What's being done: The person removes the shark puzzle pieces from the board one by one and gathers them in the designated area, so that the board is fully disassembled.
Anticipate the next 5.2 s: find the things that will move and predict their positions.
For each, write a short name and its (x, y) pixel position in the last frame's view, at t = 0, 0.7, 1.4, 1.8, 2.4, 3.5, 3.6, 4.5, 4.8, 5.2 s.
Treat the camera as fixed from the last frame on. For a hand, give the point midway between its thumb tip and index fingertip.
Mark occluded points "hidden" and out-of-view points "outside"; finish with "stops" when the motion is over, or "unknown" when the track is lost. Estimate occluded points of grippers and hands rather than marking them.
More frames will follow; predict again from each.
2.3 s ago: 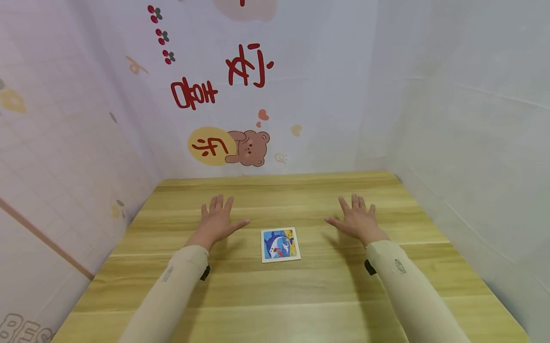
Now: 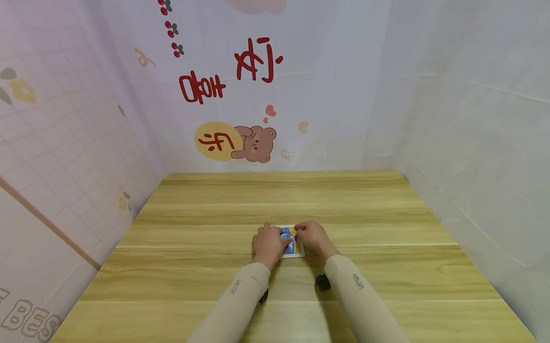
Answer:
yellow and blue corner puzzle piece: (293, 232) (292, 231) (292, 229) (293, 226) (312, 224) hidden hidden hidden (310, 226) (310, 226)
left hand: (287, 239) (286, 240) (285, 240) (286, 240) (287, 239) (281, 237) (277, 236) (276, 240) stops
right hand: (296, 233) (297, 232) (292, 229) (298, 226) (315, 225) (305, 226) (296, 229) (284, 232) (281, 230) (280, 227)

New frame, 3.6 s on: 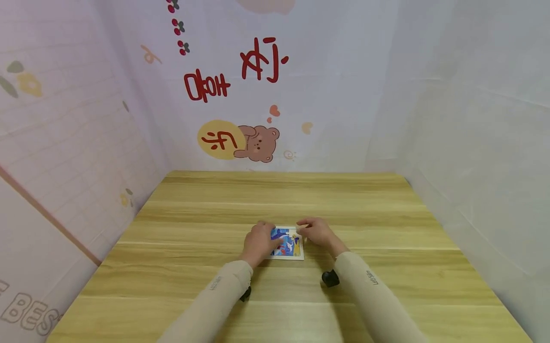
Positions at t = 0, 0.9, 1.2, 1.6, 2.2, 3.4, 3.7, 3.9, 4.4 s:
blue and white edge puzzle piece: (283, 232) (283, 232) (284, 231) (282, 231) (284, 230) (331, 226) stops
right hand: (298, 229) (286, 233) (282, 231) (282, 228) (284, 230) (335, 226) stops

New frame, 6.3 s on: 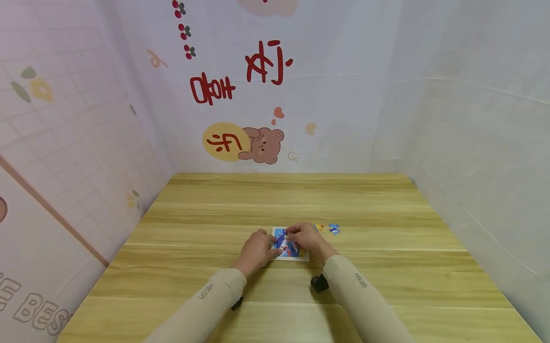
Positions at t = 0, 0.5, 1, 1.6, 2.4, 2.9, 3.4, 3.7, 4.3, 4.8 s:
light blue corner puzzle piece: (279, 232) (279, 232) (278, 232) (279, 230) (315, 224) (352, 229) stops
right hand: (285, 237) (286, 237) (284, 235) (285, 231) (321, 224) (359, 229) (361, 230) (358, 227) (308, 239) (301, 244)

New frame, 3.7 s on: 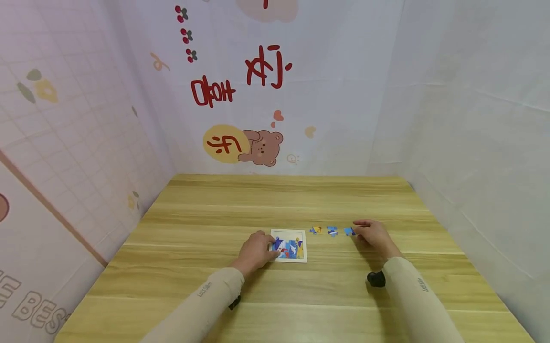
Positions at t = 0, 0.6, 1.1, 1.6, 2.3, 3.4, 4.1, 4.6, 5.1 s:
blue, white and yellow edge puzzle piece: (298, 245) (298, 245) (301, 245) (300, 244) (300, 243) (319, 244) (316, 246) hidden hidden
left hand: (276, 251) (285, 249) (287, 251) (287, 251) (291, 252) (290, 252) (285, 251) stops
right hand: (355, 228) (307, 240) (300, 245) (299, 243) (301, 241) (323, 243) (314, 239) (294, 246) (293, 247)

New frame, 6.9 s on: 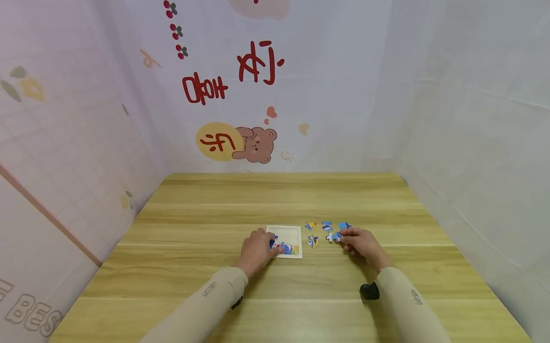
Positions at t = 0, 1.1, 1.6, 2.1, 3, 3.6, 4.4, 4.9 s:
dark blue edge puzzle piece: (273, 241) (273, 241) (273, 241) (273, 241) (271, 237) (290, 231) (332, 235) (347, 241)
right hand: (340, 240) (326, 236) (284, 234) (277, 239) (275, 237) (291, 229) (338, 234) (354, 239)

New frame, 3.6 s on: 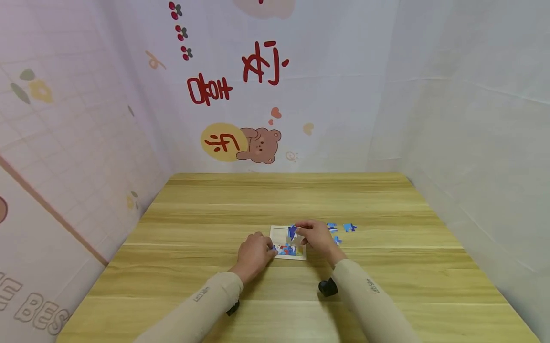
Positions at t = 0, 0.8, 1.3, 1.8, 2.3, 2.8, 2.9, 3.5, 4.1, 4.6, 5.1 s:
dark blue edge puzzle piece: (294, 232) (337, 237) (352, 244) stops
blue and sandy yellow corner puzzle piece: (298, 252) (298, 252) (298, 252) (298, 252) (298, 252) (298, 252) (298, 252) (297, 252) (298, 250) (298, 250) (314, 249)
right hand: (296, 230) (343, 236) (358, 241) (351, 235) (311, 243) (300, 254) (299, 254) (297, 255) (299, 252) (298, 252) (316, 250)

